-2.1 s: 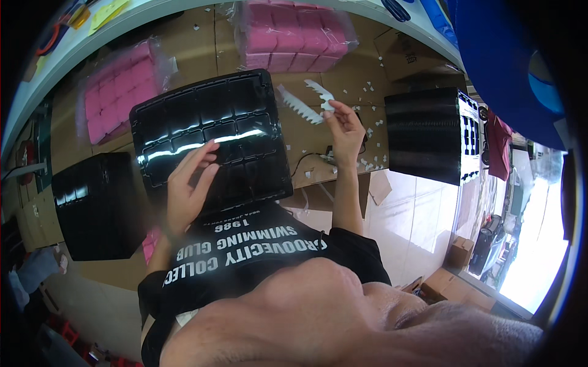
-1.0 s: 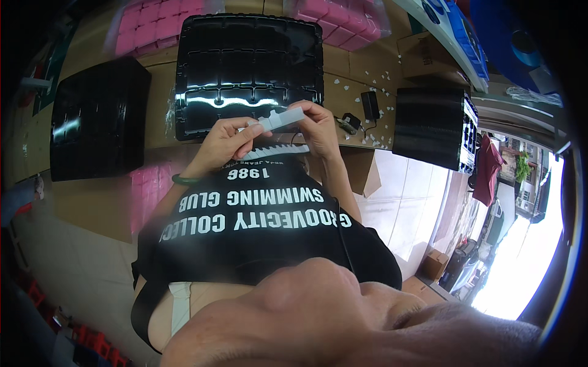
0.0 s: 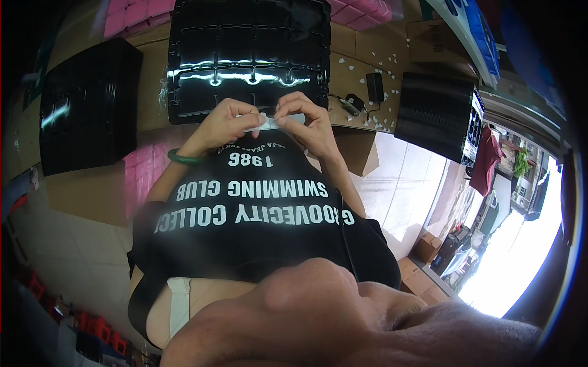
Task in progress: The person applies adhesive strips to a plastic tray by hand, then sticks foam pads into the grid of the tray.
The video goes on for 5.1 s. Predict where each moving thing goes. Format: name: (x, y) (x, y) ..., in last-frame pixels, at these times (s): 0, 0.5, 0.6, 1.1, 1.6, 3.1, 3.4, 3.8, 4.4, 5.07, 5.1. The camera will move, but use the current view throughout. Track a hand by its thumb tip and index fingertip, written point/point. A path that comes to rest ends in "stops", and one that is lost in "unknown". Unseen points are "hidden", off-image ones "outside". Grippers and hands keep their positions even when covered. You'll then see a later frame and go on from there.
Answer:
white adhesive strip: (269, 122) (264, 116) (264, 116) (260, 116) (260, 113) (260, 106) (265, 112) (239, 113) (220, 131) (224, 130) (226, 130)
left hand: (263, 119)/(257, 136) (260, 112)/(265, 124) (259, 112)/(264, 124) (256, 112)/(260, 123) (256, 109)/(259, 122) (260, 108)/(267, 113) (259, 119)/(263, 122) (233, 114)/(241, 123) (217, 131)/(224, 139) (221, 130)/(226, 139) (222, 130)/(227, 139)
right hand: (278, 124)/(277, 119) (316, 100)/(317, 97) (310, 100)/(311, 97) (303, 95)/(306, 92) (304, 93)/(306, 88) (340, 140)/(345, 139) (298, 108)/(299, 100) (254, 98)/(255, 94) (200, 86)/(204, 83) stops

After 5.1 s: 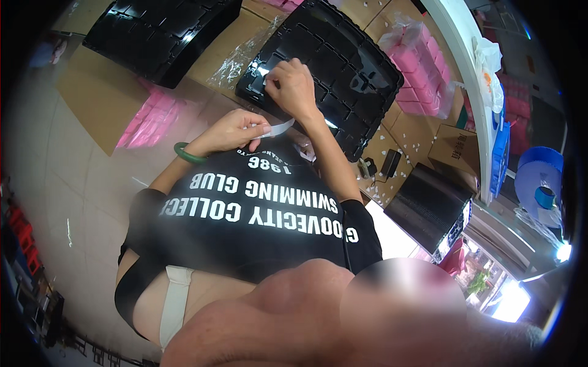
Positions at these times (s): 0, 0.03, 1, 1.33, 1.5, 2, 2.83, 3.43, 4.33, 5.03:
white adhesive strip: (271, 131) (272, 132) (277, 121) (298, 130) (297, 135) (299, 130) (308, 133) (308, 133) (302, 139) (291, 138)
left hand: (269, 129)/(266, 140) (270, 129)/(267, 140) (274, 129)/(283, 125) (289, 134)/(300, 116) (292, 140)/(306, 115) (297, 128)/(305, 120) (301, 131)/(307, 129) (298, 133)/(306, 130) (293, 141)/(301, 138) (287, 137)/(312, 113)
right hand: (270, 82)/(272, 80) (271, 82)/(272, 80) (339, 137)/(340, 137) (355, 171)/(357, 164) (305, 141)/(309, 131) (386, 97)/(387, 93) (385, 83)/(387, 81) (385, 82)/(387, 79) (354, 188)/(353, 186) (307, 143)/(309, 137)

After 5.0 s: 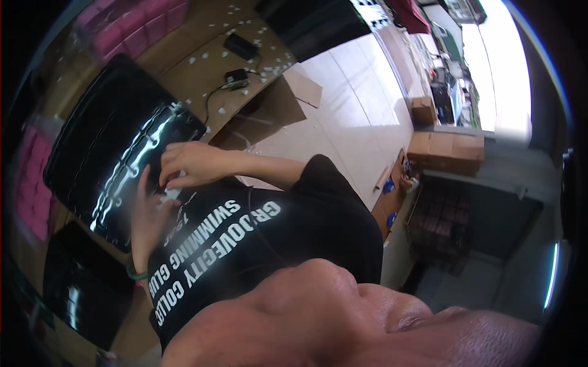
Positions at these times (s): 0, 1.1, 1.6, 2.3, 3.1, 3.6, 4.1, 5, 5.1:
white adhesive strip: (172, 193) (150, 197) (151, 201) (157, 206) (181, 72) (214, 20) stops
pink foam grid pad: (33, 179) (33, 179) (33, 179) (33, 179) (33, 179) (33, 179) (13, 232) (45, 203) (60, 205)
left hand: (170, 199)/(150, 166) (143, 205)/(124, 186) (145, 211)/(133, 193) (152, 216)/(141, 198) (123, 197)/(94, 178) (56, 221)/(48, 216) (43, 213)/(42, 210) (66, 218)/(59, 206) (81, 227)/(75, 217)
right hand: (175, 186)/(170, 180) (137, 189)/(137, 187) (63, 155)/(63, 153) (67, 143)/(70, 140) (229, 48)/(226, 45) (218, 58)/(226, 53) (159, 58)/(161, 52) (110, 110)/(95, 115) (135, 118)/(119, 123)

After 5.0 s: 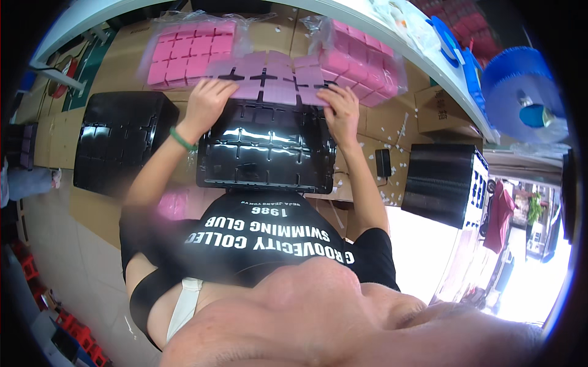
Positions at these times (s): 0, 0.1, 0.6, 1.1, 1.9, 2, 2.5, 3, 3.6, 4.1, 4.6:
pink foam grid pad: (265, 78) (269, 95) (278, 123) (280, 132) (279, 134) (278, 133) (280, 130) (278, 130) (276, 135) (278, 131) (278, 131)
left hand: (226, 96)/(234, 86) (227, 116)/(235, 106) (227, 159)/(232, 150) (229, 173)/(233, 167) (282, 181)/(289, 173) (287, 179)/(294, 171) (235, 165)/(210, 135) (235, 107)/(208, 82) (237, 88)/(208, 68) (227, 136)/(196, 112) (234, 169)/(206, 136)
right hand: (326, 104)/(319, 94) (327, 127)/(321, 117) (328, 172)/(323, 162) (331, 172)/(327, 163) (326, 177)/(321, 167) (322, 177)/(317, 168) (322, 170)/(348, 151) (328, 117)/(355, 101) (320, 99)/(346, 82) (320, 147)/(350, 122) (319, 174)/(353, 146)

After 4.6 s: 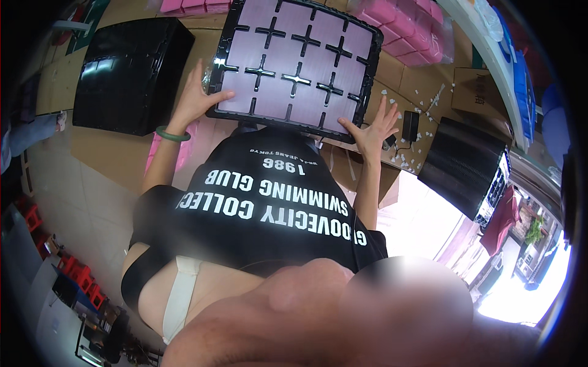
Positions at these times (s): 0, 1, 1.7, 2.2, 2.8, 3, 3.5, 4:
black plastic tray: (122, 75) (100, 40) (154, 67) hidden hidden hidden hidden hidden
black plastic tray: hidden (299, 58) (325, 79) (336, 78) stops
left hand: (237, 97)/(209, 58) (123, 80)/(122, 64) (203, 88)/(194, 78) (257, 54)/(252, 41) (306, 61)/(305, 44) (326, 71)/(328, 55) (375, 112)/(381, 96) (386, 128)/(395, 119)
right hand: (338, 120)/(384, 97) (339, 105)/(379, 87) (353, 135)/(378, 127) (357, 152)/(373, 149) (352, 153)/(364, 147) (345, 156)/(353, 147) (353, 166)/(358, 163) (352, 163)/(357, 161)

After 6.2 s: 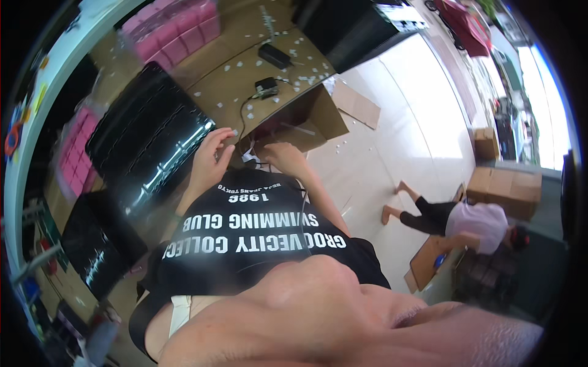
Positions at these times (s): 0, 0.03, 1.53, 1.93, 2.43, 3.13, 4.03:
left hand: (231, 146)/(231, 132) (231, 148)/(231, 136) (98, 169)/(94, 164) (96, 177)/(93, 172) (98, 187)/(95, 181) (110, 205)/(106, 200) (184, 141)/(184, 117)
right hand: (268, 160)/(268, 151) (269, 160)/(268, 150) (233, 103)/(236, 98) (238, 104)/(241, 98) (254, 82)/(255, 77) (270, 55)/(276, 49) (189, 152)/(178, 129)

